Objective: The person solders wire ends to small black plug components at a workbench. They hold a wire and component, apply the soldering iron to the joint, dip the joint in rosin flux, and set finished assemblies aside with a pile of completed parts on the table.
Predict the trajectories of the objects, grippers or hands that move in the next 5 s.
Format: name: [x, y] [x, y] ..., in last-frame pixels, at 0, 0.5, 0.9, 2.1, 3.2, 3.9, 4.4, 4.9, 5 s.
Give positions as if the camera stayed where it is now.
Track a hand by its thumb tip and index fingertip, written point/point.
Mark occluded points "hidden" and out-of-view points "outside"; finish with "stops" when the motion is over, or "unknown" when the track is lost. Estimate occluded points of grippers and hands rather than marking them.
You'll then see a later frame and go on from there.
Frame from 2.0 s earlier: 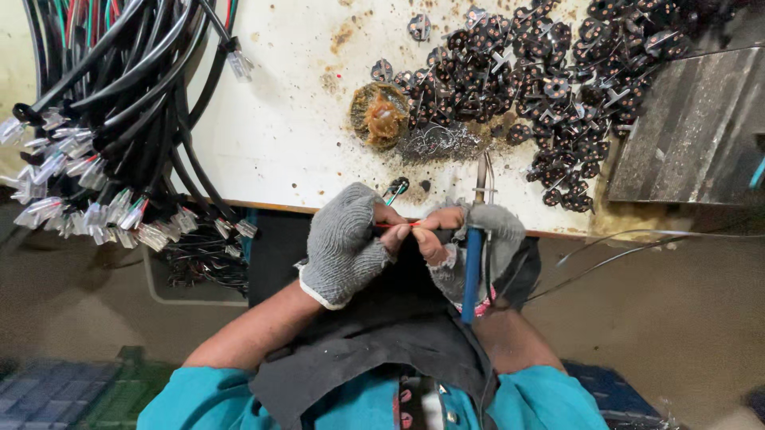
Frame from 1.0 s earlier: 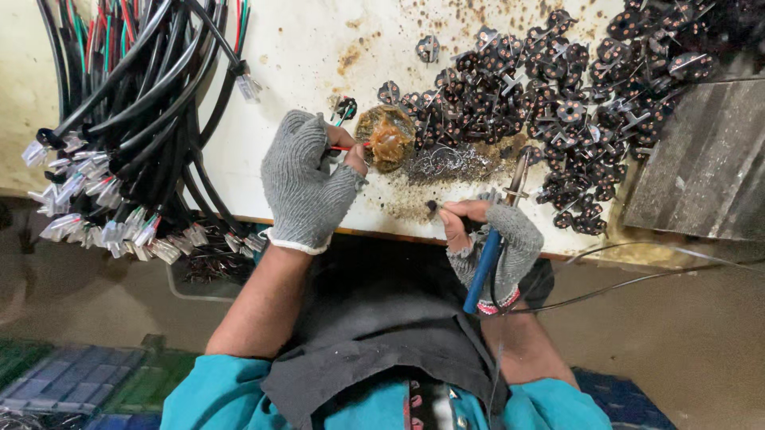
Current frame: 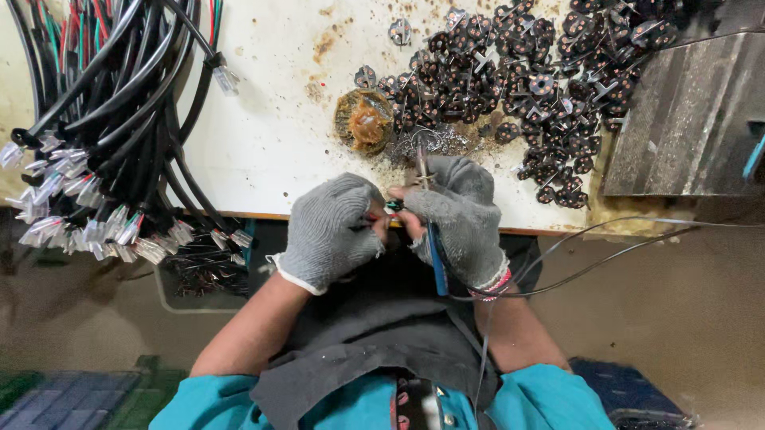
blue-handled soldering iron: [430, 227] [434, 227] [446, 245] [449, 282] [455, 283] [546, 210] [472, 226] [456, 210] [447, 214]
black cable with red and green wires: [373, 217] [377, 215] [381, 210] [386, 213] stops
small round black plug component: hidden hidden hidden hidden hidden hidden [430, 213] [420, 189] [419, 187]
left hand: [384, 225]/[375, 216] [382, 224]/[379, 211] [386, 205]/[378, 205] [389, 224]/[381, 213] [390, 220]/[385, 207] [390, 204]/[378, 207] [390, 211]/[383, 206] stops
right hand: [396, 212]/[396, 195] [396, 219]/[404, 200] [406, 252]/[416, 205] [425, 258]/[429, 253] [436, 264]/[427, 248] [522, 196]/[532, 169] [440, 203]/[456, 183] [428, 194]/[432, 181] [433, 199]/[432, 187]

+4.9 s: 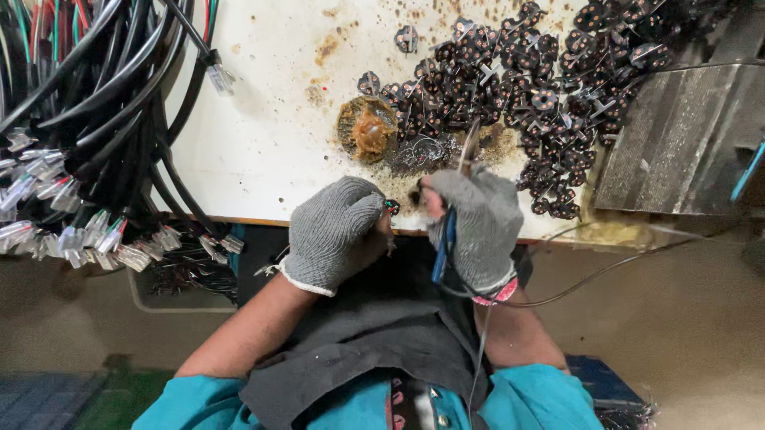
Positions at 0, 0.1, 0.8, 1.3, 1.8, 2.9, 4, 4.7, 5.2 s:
blue-handled soldering iron: [452, 217] [443, 222] [449, 231] [455, 212] [449, 226] [469, 267] [460, 267] [448, 236] [472, 246]
black cable with red and green wires: [381, 213] [381, 212] [328, 248] outside hidden hidden hidden hidden hidden
black cable with red and green wires: [183, 21] [183, 21] [183, 21] [183, 21] outside [391, 256] [363, 251] [301, 152] [364, 224]
small round black plug component: [416, 196] [415, 193] [416, 193] [417, 191] [417, 194] [420, 195] [420, 195] [420, 195] [402, 209]
left hand: [385, 216]/[378, 213] [385, 218]/[379, 213] [322, 267]/[314, 235] outside/[555, 405] [176, 14]/outside [396, 271]/[393, 248] [390, 262]/[379, 252] [341, 158]/[329, 155] [385, 239]/[385, 219]
right hand: [424, 201]/[429, 189] [429, 206]/[429, 194] [419, 210]/[421, 200] [417, 204]/[424, 193] [414, 208]/[423, 198] [409, 257]/[410, 251] [406, 251]/[409, 250] [428, 214]/[435, 217] [434, 272]/[433, 221]

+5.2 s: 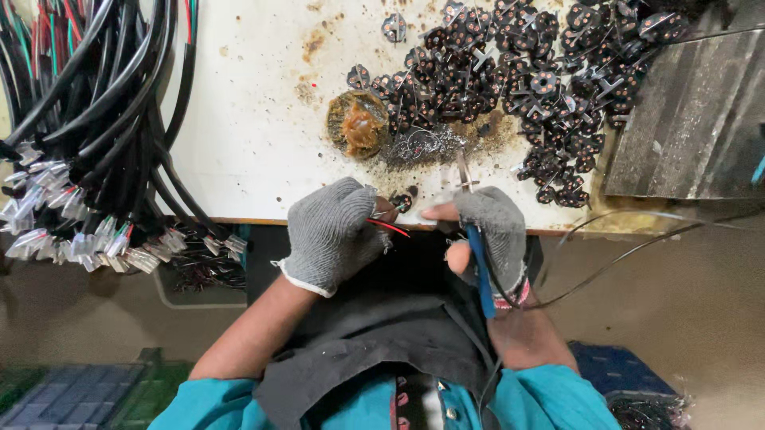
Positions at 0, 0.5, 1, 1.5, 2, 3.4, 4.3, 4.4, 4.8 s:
blue-handled soldering iron: [475, 239] [460, 257] [457, 267] [459, 269] [464, 270] [463, 250] [473, 259] [474, 236] [468, 216]
black cable with red and green wires: [362, 220] [371, 221] [377, 221] stops
left hand: [387, 233]/[386, 214] [391, 235]/[386, 217] [392, 233]/[385, 214] [391, 230]/[386, 216] [390, 230]/[387, 217] [391, 223]/[388, 216] stops
right hand: [435, 267]/[435, 213] [431, 263]/[439, 226] [429, 259]/[428, 242] [435, 258]/[427, 241] [442, 258]/[437, 239] [435, 235]/[438, 217] [441, 240]/[446, 225] [448, 237]/[458, 204] [427, 208]/[440, 196]

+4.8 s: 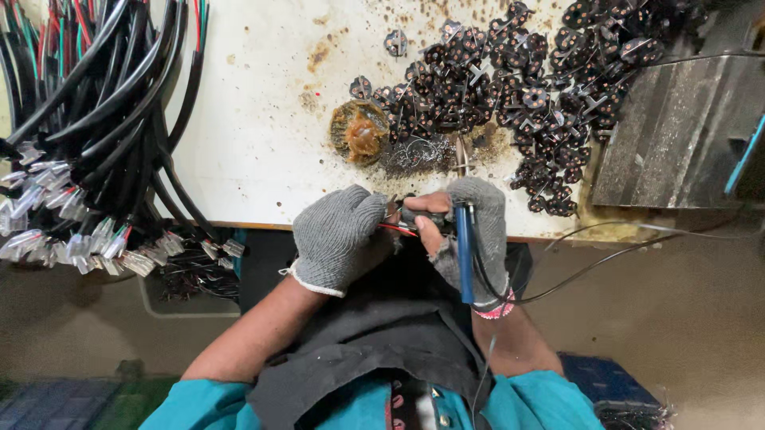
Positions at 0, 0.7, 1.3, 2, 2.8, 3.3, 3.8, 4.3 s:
blue-handled soldering iron: [463, 223] [465, 240] [463, 241] [462, 228] [460, 222] [456, 242] [427, 235] [421, 227]
black cable with red and green wires: [379, 223] [374, 224] [384, 226] [293, 145] [295, 138] [354, 242] [364, 232] [360, 212]
small round black plug component: [406, 213] [395, 196] [402, 201] [314, 107] [314, 102] [400, 227] [396, 226] [385, 192]
left hand: [390, 227]/[386, 214] [390, 230]/[382, 224] [389, 244]/[386, 234] [327, 147]/[309, 148] [331, 140]/[313, 143] [382, 267]/[372, 258] [375, 245]/[364, 237] [372, 219]/[363, 212]
right hand: [423, 216]/[436, 203] [409, 240]/[425, 222] [415, 228]/[423, 232] [417, 206]/[444, 200] [413, 203]/[423, 200] [393, 236]/[409, 214] [396, 231]/[405, 220] [389, 218]/[399, 194]

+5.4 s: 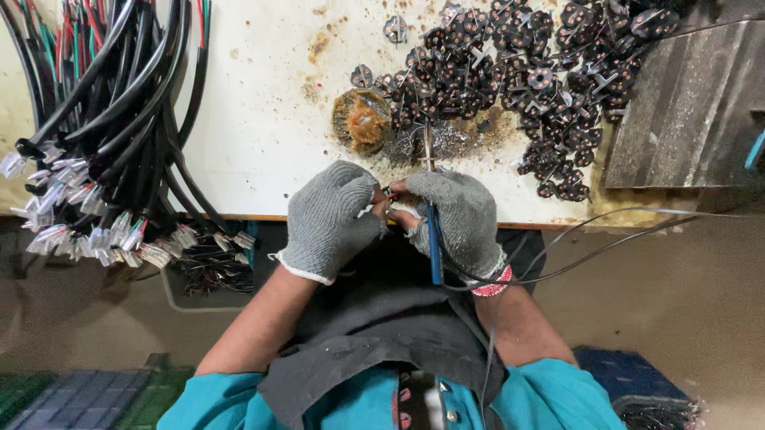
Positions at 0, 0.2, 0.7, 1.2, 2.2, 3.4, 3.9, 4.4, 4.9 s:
blue-handled soldering iron: [432, 213] [457, 233] [453, 258] [445, 274] [446, 276] [517, 138] [471, 207] [440, 209] [442, 217]
black cable with red and green wires: [373, 205] [374, 203] [380, 205] [382, 206] [382, 206] [382, 202] [384, 200] [382, 202] [345, 229]
small round black plug component: hidden hidden hidden hidden hidden hidden [435, 188] [428, 184] [421, 179]
left hand: [384, 204]/[374, 200] [385, 203]/[375, 200] [385, 208]/[374, 205] [387, 209]/[378, 204] [387, 207]/[375, 206] [388, 202]/[379, 201] [388, 199]/[379, 200] [390, 200]/[379, 200] [356, 242]/[347, 213]
right hand: [387, 213]/[400, 186] [419, 236]/[430, 194] [425, 251]/[429, 232] [432, 256]/[423, 243] [427, 260]/[425, 253] [478, 122]/[510, 104] [440, 197]/[448, 186] [427, 194]/[427, 174] [424, 206]/[417, 192]

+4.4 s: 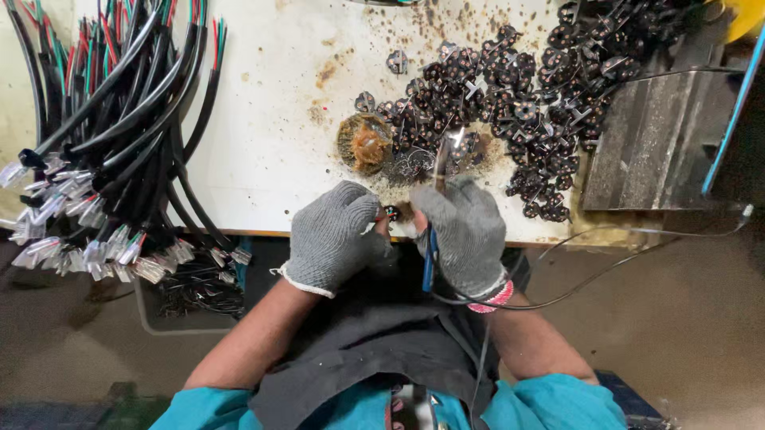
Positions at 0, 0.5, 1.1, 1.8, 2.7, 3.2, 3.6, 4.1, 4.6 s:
blue-handled soldering iron: [433, 227] [435, 235] [473, 236] [394, 229] [385, 230] stops
black cable with red and green wires: [375, 220] [339, 246] outside stops
small round black plug component: [391, 214] [394, 214] outside stops
blue-edged smartphone: [741, 125] [741, 125] [741, 125] [741, 125] [754, 98] [753, 110] [745, 107] [756, 109] [756, 112]
left hand: [384, 218]/[375, 217] [350, 258]/[344, 230] [408, 107]/[407, 16] [383, 226]/[389, 218] [371, 228]/[378, 216] stops
right hand: [420, 212]/[420, 194] [417, 224]/[411, 210] [429, 224]/[442, 201] [430, 309]/[433, 264] [679, 133]/outside [659, 170]/outside [660, 162]/outside [667, 172]/outside [658, 167]/outside

